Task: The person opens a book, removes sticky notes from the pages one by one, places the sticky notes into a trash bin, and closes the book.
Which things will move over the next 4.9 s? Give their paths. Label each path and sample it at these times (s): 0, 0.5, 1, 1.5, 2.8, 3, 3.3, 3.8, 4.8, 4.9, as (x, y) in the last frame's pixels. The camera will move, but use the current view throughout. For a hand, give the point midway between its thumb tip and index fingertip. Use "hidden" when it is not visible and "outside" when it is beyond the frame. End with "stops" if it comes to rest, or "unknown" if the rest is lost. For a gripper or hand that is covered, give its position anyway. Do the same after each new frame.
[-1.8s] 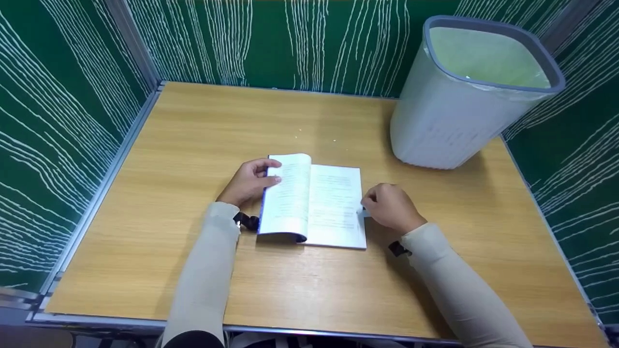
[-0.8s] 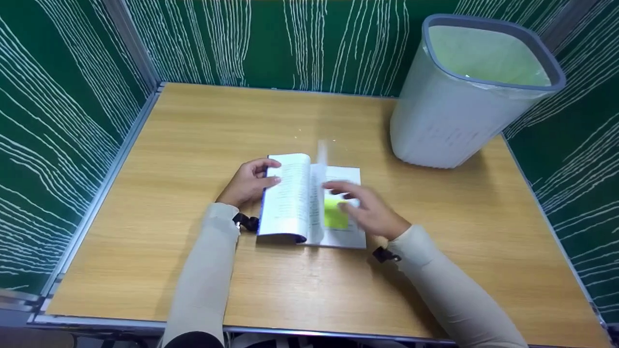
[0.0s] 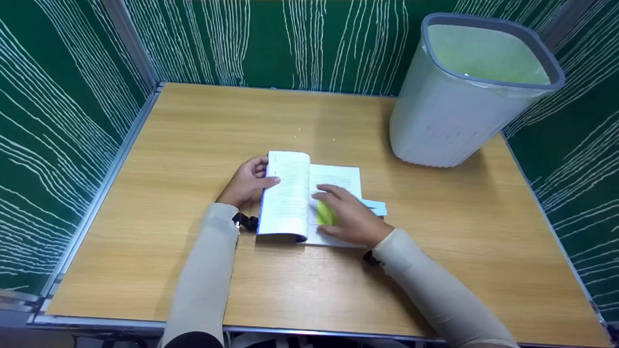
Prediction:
yellow sticky note: (325, 213) (331, 208) (334, 197) (339, 189) (393, 128) (408, 109) (431, 79) (466, 49) hidden hidden
right hand: (327, 211) (339, 206) (345, 195) (351, 187) (402, 126) (417, 107) (439, 79) (476, 47) (470, 60) (460, 74)

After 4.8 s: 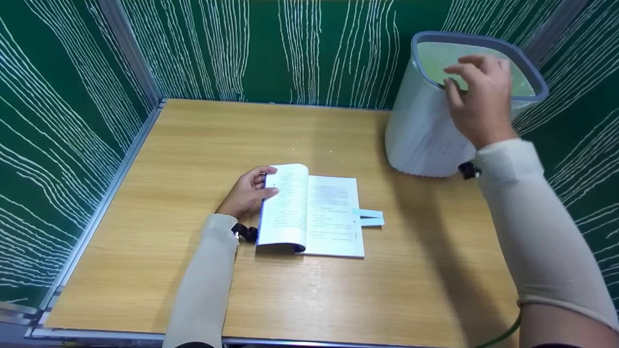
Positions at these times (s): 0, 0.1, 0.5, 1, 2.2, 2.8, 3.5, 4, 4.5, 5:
light blue sticky tab: (368, 213) (368, 213) (368, 213) (365, 212) (364, 208) (394, 161) (441, 85) (456, 68) hidden hidden
right hand: (456, 74) (447, 87) (387, 176) (372, 212) (376, 206) (399, 163) (442, 84) (467, 67) (465, 71) (401, 174)

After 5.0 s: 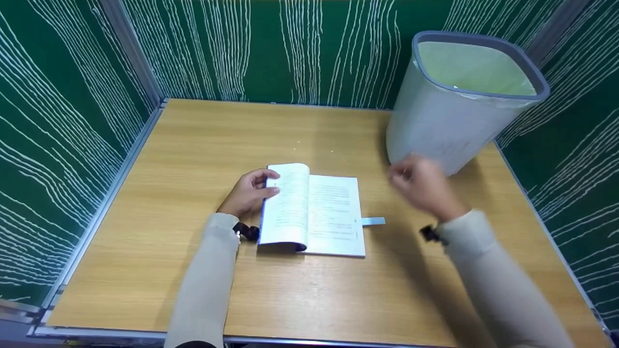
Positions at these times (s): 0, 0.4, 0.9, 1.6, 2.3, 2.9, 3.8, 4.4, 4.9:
yellow sticky note: hidden hidden hidden (323, 232) (332, 229) (335, 217) (368, 174) (405, 107) (457, 62)
right hand: (402, 173) (380, 217) (375, 218) (317, 223) (340, 226) (357, 212) (396, 165) (438, 96) (489, 49)

